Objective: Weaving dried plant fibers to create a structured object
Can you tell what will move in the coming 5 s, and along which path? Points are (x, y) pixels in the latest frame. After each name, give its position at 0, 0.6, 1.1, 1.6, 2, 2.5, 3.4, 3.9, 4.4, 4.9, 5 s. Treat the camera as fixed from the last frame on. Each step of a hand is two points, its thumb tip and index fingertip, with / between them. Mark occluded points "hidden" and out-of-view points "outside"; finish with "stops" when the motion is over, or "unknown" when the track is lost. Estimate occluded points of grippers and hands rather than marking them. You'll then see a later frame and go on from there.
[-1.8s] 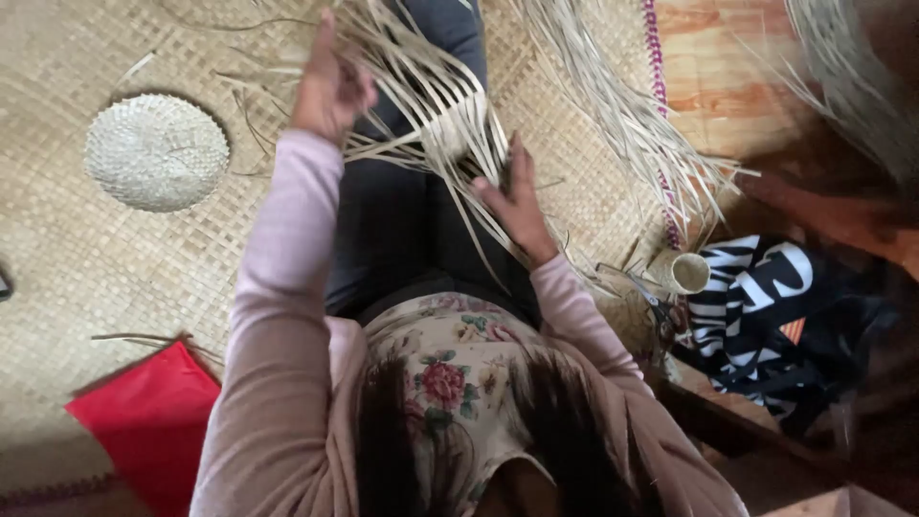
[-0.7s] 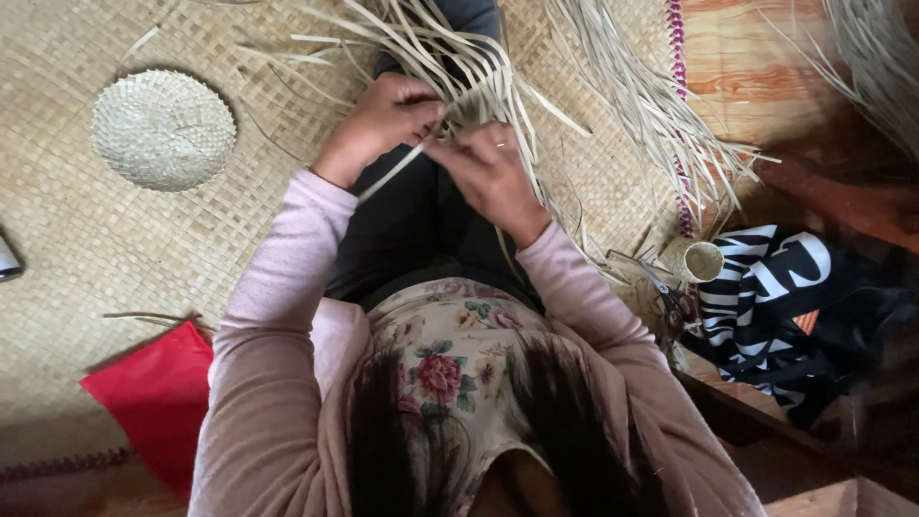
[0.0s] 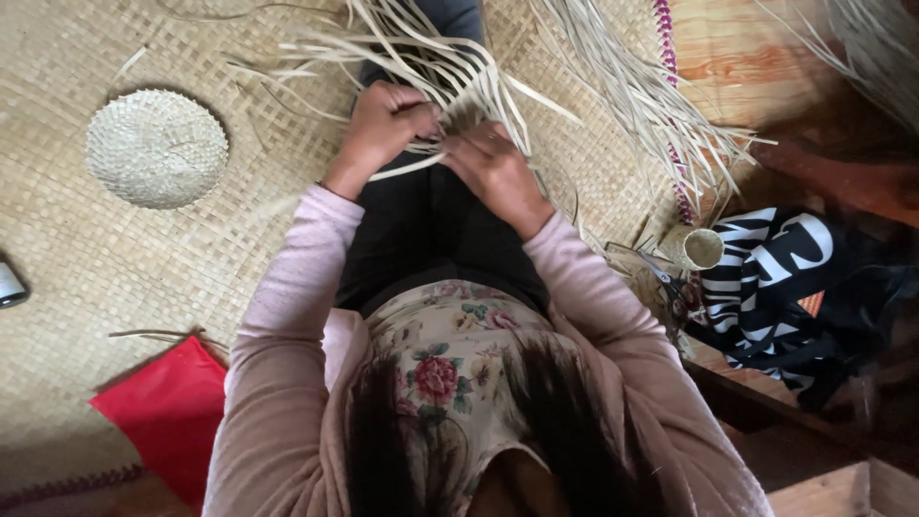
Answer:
partly woven straw piece with long loose strands: (462, 109) (480, 112) (488, 111) (495, 112) (497, 115) (486, 116) (479, 117) (477, 121) (469, 105) (464, 110) (459, 107)
left hand: (430, 113)/(438, 117) (455, 136)/(448, 135) (455, 129)/(443, 137) (467, 139)/(462, 139) (467, 142)/(456, 145) (463, 140)/(445, 149) (453, 139)/(442, 150) (442, 134)/(430, 142) (435, 117)/(428, 114) (398, 80)/(409, 106) (401, 55)/(419, 38)
right hand: (444, 160)/(442, 143) (603, 259)/(586, 244) (473, 144)/(524, 66) (478, 150)/(477, 141) (485, 154)/(485, 153) (479, 146)/(493, 120) (493, 143)/(493, 115) (514, 153)/(517, 124) (481, 145)/(514, 88) (473, 196)/(505, 160) (485, 189)/(501, 153)

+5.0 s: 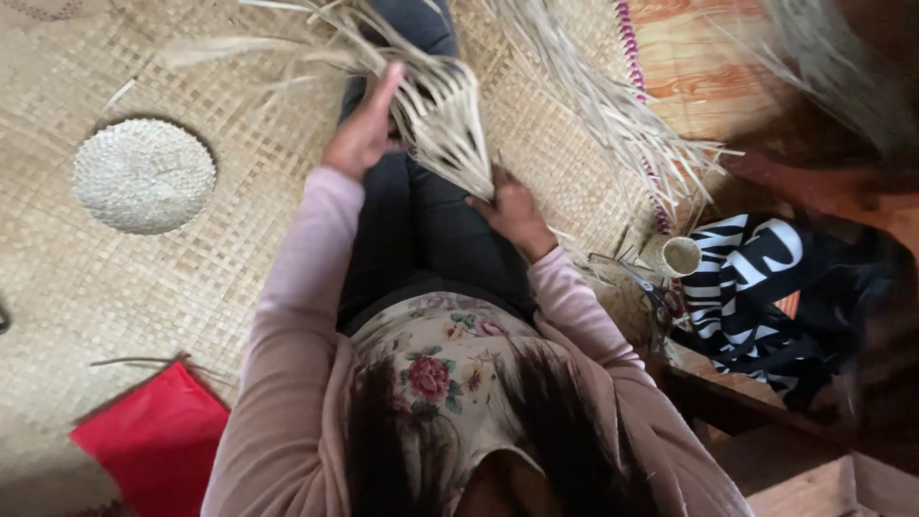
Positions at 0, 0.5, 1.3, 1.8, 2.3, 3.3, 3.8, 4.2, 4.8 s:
partly woven straw piece with long loose strands: (445, 124) (441, 84) (487, 109) (492, 112) (490, 111) (489, 115) (482, 117) (487, 120) (481, 126)
left hand: (391, 75)/(408, 62) (430, 37)/(429, 32) (443, 162)/(441, 148) (452, 165)/(451, 141) (459, 171)/(466, 129) (422, 140)/(436, 123) (455, 126)/(453, 119) (456, 133)/(455, 135) (418, 163)/(418, 148)
right hand: (473, 202)/(486, 167) (534, 215)/(514, 179) (524, 239)/(508, 237) (527, 233)/(504, 228) (528, 232)/(505, 225) (561, 253)/(548, 233) (564, 216)/(549, 149) (475, 128)/(506, 72) (477, 148)/(505, 104)

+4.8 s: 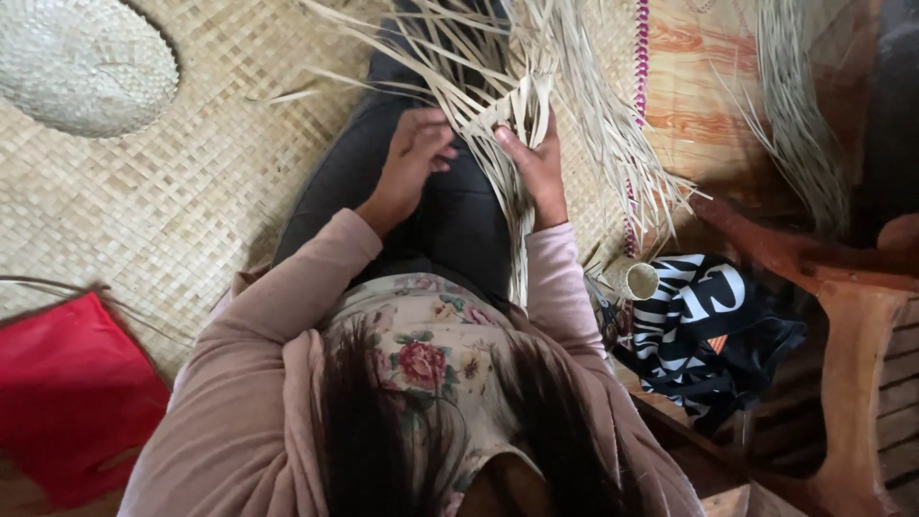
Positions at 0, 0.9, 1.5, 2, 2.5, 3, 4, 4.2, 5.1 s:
partly woven straw piece with long loose strands: (507, 112) (506, 104) (517, 91) (484, 104) (451, 93) (511, 49) outside outside (475, 90)
left hand: (442, 134)/(442, 119) (486, 102)/(435, 80) (496, 94)/(405, 77) (411, 67)/(431, 70) (426, 29)/(429, 47) outside outside outside (469, 90)/(442, 36)
right hand: (499, 134)/(535, 96) (493, 134)/(528, 106) (495, 140)/(525, 106) (460, 208)/(527, 121) (512, 159)/(504, 104) (511, 174)/(533, 110) (663, 187)/(649, 128) (670, 207)/(660, 147) (484, 271)/(491, 227)

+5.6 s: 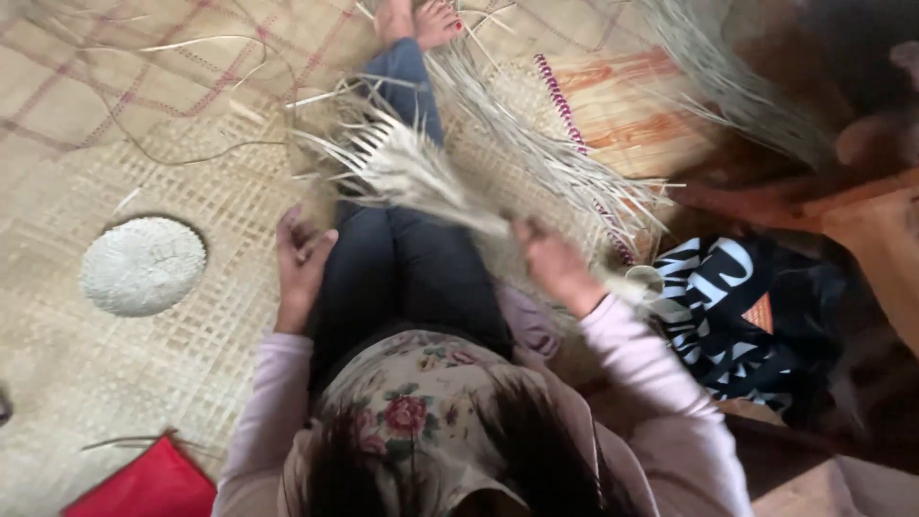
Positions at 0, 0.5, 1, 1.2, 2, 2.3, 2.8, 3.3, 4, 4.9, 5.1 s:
partly woven straw piece with long loose strands: (398, 162) (395, 241) (467, 265) (462, 256) (493, 280) (488, 284) (500, 307) (402, 236) (448, 160) (471, 120) (481, 160)
left hand: (333, 229)/(295, 211) (394, 138)/(450, 126) (397, 259)/(453, 252) (413, 214)/(473, 219) (419, 332)/(417, 329) (423, 257)/(415, 261) (448, 241)/(445, 239) (321, 194)/(317, 184) (409, 93)/(428, 67) (420, 155)/(428, 105) (491, 182)/(473, 101)
right hand: (530, 254)/(512, 229) (578, 175)/(543, 168) (663, 183)/(630, 151) (658, 183)/(617, 149) (575, 305)/(555, 197) (526, 255)/(571, 178) (209, 296)/(168, 228) (416, 316)/(398, 255) (456, 225)/(463, 223) (543, 173)/(536, 122) (496, 221)/(519, 183)

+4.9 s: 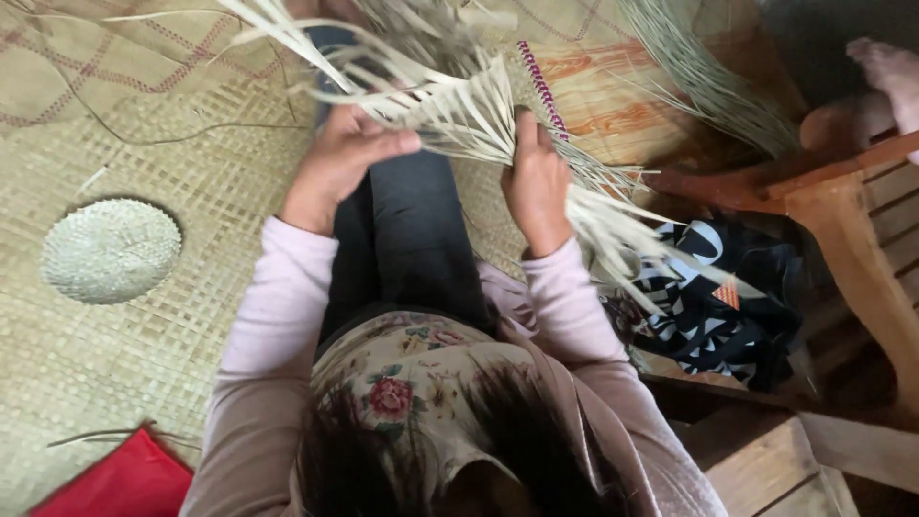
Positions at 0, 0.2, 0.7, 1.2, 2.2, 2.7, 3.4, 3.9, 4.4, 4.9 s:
partly woven straw piece with long loose strands: (459, 109) (466, 150) (552, 209) (478, 168) (447, 167) (434, 195) (433, 212) (468, 169) (496, 195) (432, 171)
left hand: (410, 145)/(415, 91) (485, 173)/(464, 89) (528, 312)/(532, 304) (485, 244)/(492, 236) (424, 114)/(464, 122) (399, 146)/(444, 161) (455, 225)/(451, 201) (458, 260)/(477, 249) (482, 322)/(499, 293) (370, 127)/(398, 135)
right hand: (529, 165)/(523, 113) (476, 213)/(499, 175) (481, 213)/(507, 198) (465, 214)/(480, 192) (455, 215)/(472, 191) (458, 247)/(464, 204) (442, 260)/(456, 229) (479, 217)/(502, 181) (479, 229)/(479, 203) (444, 248)/(442, 217)

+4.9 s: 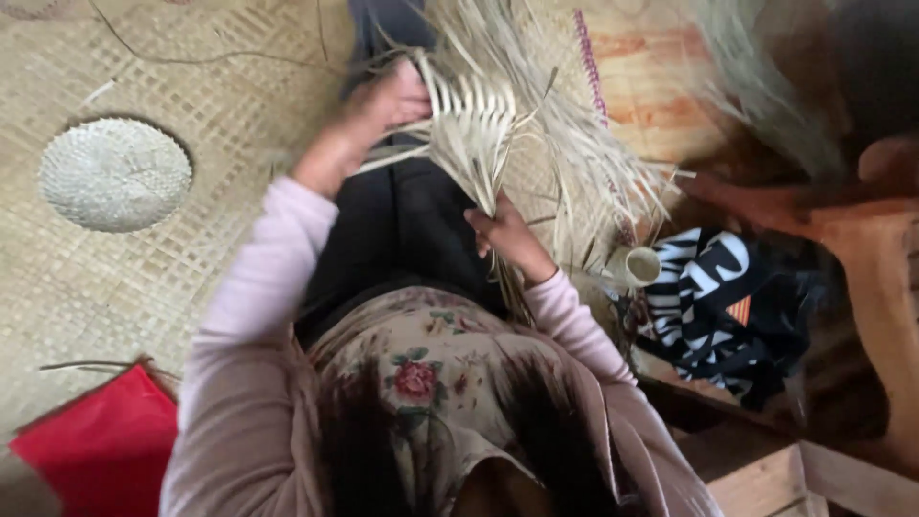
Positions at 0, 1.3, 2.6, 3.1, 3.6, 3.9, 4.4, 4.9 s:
partly woven straw piece with long loose strands: (471, 129) (478, 165) (481, 169) (457, 161) (413, 194) (419, 192) (425, 198) (430, 202)
left hand: (406, 70)/(437, 82) (478, 155)/(467, 165) (470, 164)/(447, 178) (421, 157)/(424, 163) (403, 193)/(384, 170) (420, 189)/(404, 157) (416, 194)/(413, 182) (427, 193)/(418, 186)
right hand: (473, 218)/(474, 182) (497, 154)/(496, 152) (479, 163)/(499, 164) (480, 192)/(540, 145) (437, 255)/(452, 193) (441, 255)/(452, 197) (425, 273)/(449, 203) (419, 274)/(439, 206)

